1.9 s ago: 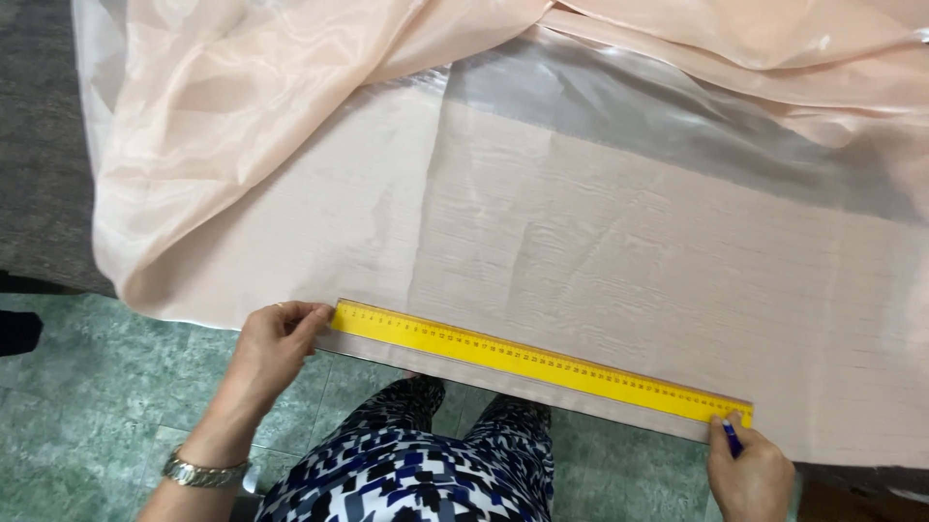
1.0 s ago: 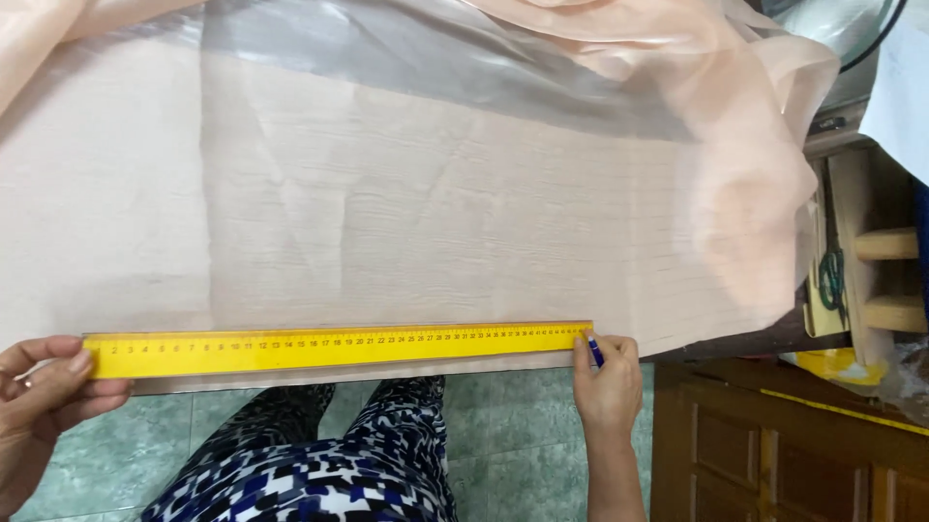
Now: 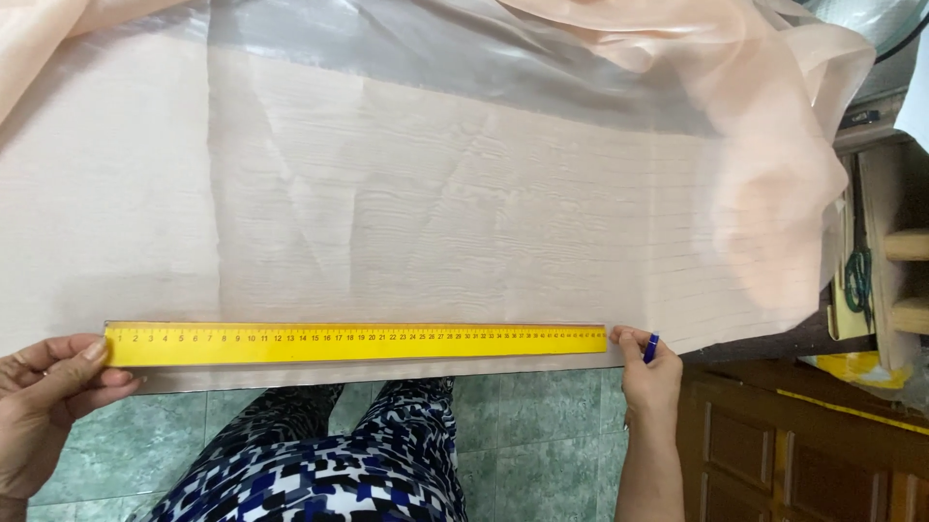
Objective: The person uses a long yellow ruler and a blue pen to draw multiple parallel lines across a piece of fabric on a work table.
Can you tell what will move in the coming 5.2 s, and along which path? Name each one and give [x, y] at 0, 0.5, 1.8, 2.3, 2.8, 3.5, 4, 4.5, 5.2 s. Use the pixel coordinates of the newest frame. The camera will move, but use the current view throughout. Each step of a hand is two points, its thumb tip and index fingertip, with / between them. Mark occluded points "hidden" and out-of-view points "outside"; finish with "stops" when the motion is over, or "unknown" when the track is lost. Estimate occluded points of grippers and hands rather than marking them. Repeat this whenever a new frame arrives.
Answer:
long yellow ruler: [374, 344] [382, 350] [372, 331] [371, 330] [373, 329] [390, 327] stops
blue pen: [649, 352] [652, 359] [638, 363] [639, 344] stops
left hand: [98, 350]/[109, 342] [93, 357]/[103, 349] [103, 335]/[102, 342] [101, 336]/[99, 340] [102, 332]/[97, 335] [108, 335]/[102, 334] [113, 329]/[110, 337] stops
right hand: [625, 333]/[613, 335] [618, 338]/[623, 334] [617, 322]/[608, 318] [612, 323]/[604, 319] [610, 323]/[603, 317] [603, 318]/[608, 323] stops

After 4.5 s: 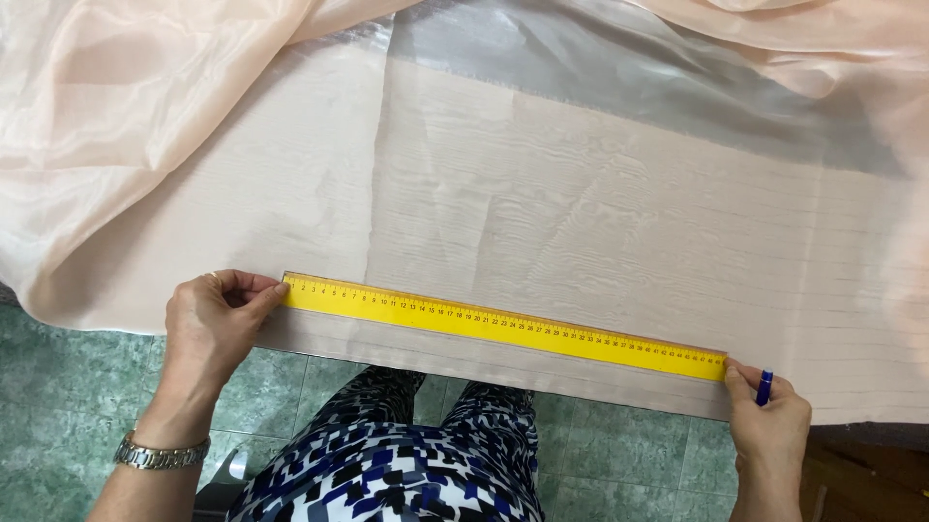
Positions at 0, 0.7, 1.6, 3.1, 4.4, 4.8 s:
blue pen: [764, 391] [767, 393] [326, 257] [518, 297] [668, 329] [675, 331]
left hand: [283, 289]/[280, 294] [286, 289]/[280, 293] [360, 349]/[342, 293] [340, 369]/[384, 302] [533, 387]/[547, 331] [580, 366]/[612, 343]
right hand: [729, 365]/[733, 366] [731, 366]/[735, 371] [313, 258]/[309, 253] [505, 293]/[498, 288] [664, 319]/[647, 317] [671, 321]/[654, 320]

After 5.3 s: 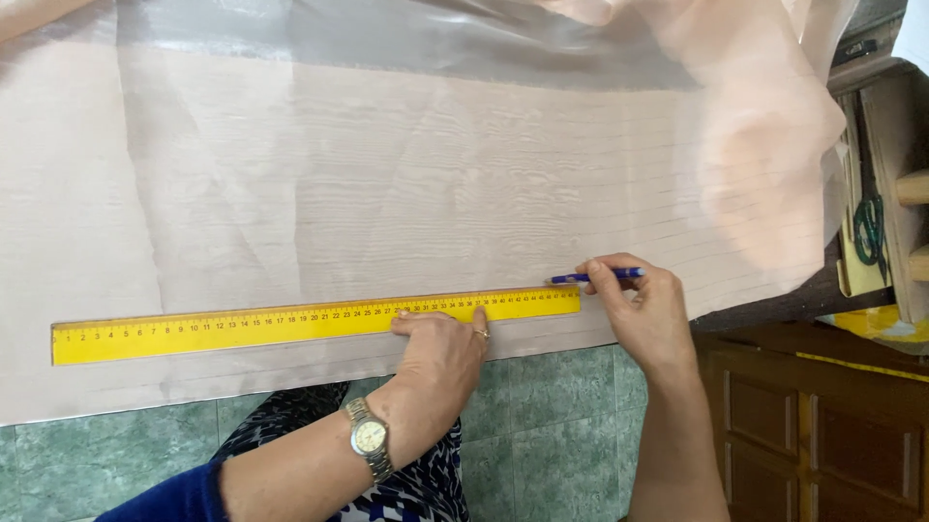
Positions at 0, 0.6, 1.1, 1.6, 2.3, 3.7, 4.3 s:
blue pen: [595, 276] [588, 276] [637, 293] [574, 320] [575, 316] [614, 324] [610, 321]
left hand: [461, 366]/[484, 311] [460, 349]/[493, 315] [464, 382]/[458, 319] [85, 337]/[80, 335] [26, 331]/[57, 341] [46, 327]/[48, 327] [63, 324]/[61, 326]
right hand: [587, 263]/[576, 271] [584, 266]/[571, 269] [614, 279]/[614, 303] [562, 311]/[571, 294] [545, 309]/[575, 297] [591, 286]/[584, 280] [588, 288]/[581, 283]

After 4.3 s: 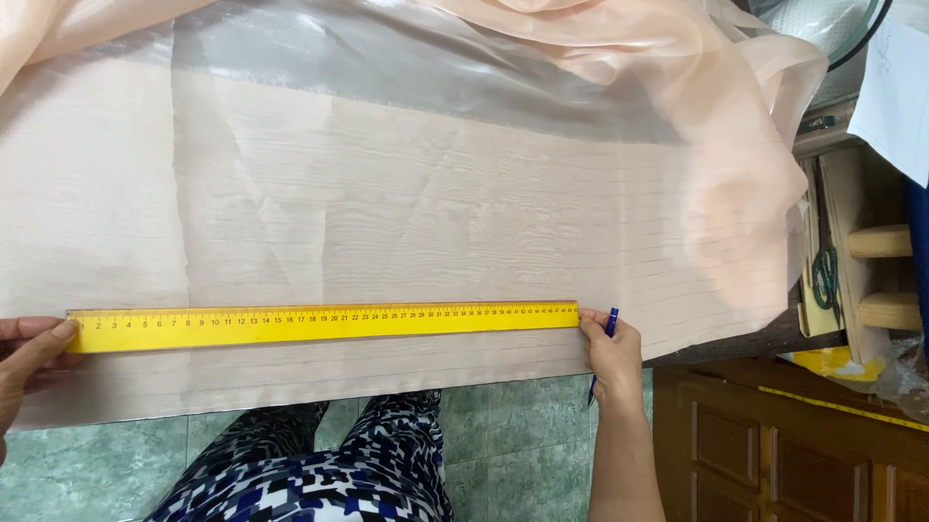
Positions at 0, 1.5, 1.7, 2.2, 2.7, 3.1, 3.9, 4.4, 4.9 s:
long yellow ruler: [348, 322] [370, 318] [370, 317] [357, 318] [352, 318] [350, 318] [350, 320] [353, 319] [358, 321]
left hand: [72, 325]/[68, 327] [95, 311]/[90, 327] [95, 311]/[91, 328] [91, 306]/[73, 317] [87, 308]/[77, 320] [85, 308]/[76, 320] [84, 311]/[74, 323] [85, 312]/[73, 323] [92, 314]/[77, 321]
right hand: [585, 317]/[578, 312] [586, 314]/[584, 312] [584, 314]/[584, 311] [582, 315]/[579, 312] [582, 315]/[579, 314] [583, 315]/[577, 311] [597, 314]/[586, 311] [596, 313]/[586, 311] [616, 301]/[599, 308]

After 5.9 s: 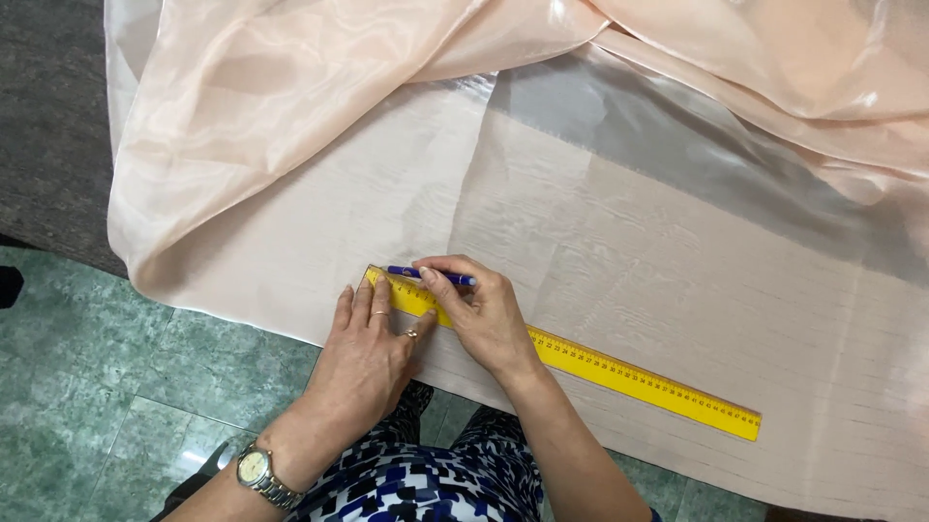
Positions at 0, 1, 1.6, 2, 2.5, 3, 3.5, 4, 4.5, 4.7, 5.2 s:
long yellow ruler: [552, 351] [552, 351] [552, 351] [552, 351] [552, 351] [552, 351] [552, 351] [552, 351] [541, 356] [531, 359] [562, 364]
blue pen: [430, 274] [539, 315] [638, 354] [605, 351] [696, 382] [734, 390] [773, 406] [889, 453] [821, 506] [803, 505] [800, 500]
left hand: [404, 363]/[434, 309] [415, 371]/[439, 319] [429, 392]/[473, 342] [545, 403]/[565, 366] [545, 400]/[584, 363] [598, 452]/[626, 382] [645, 427]/[686, 396] [631, 415]/[679, 390] [395, 299]/[381, 295] [364, 294]/[350, 292] [362, 295]/[352, 293]
right hand: [423, 273]/[412, 265] [532, 308]/[523, 306] [635, 345]/[617, 343] [597, 349]/[584, 342] [692, 379]/[673, 370] [732, 386]/[708, 377] [769, 401]/[748, 392] [896, 429]/[867, 448] [817, 449]/[794, 447] [802, 447]/[776, 445] [797, 444]/[774, 443]

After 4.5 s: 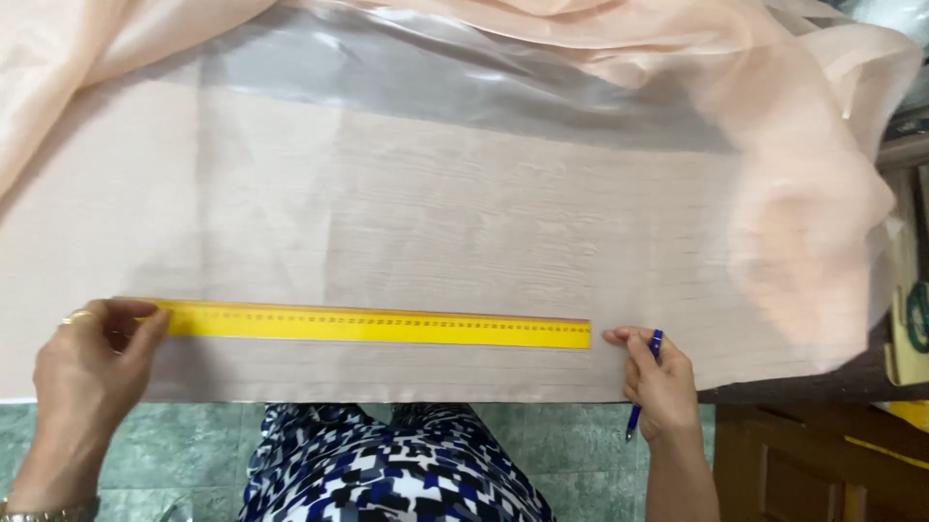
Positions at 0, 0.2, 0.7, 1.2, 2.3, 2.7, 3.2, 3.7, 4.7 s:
left hand: [167, 321]/[157, 321] [133, 325]/[121, 328] [126, 328]/[118, 328] [121, 319]/[110, 321] [121, 305]/[119, 317] stops

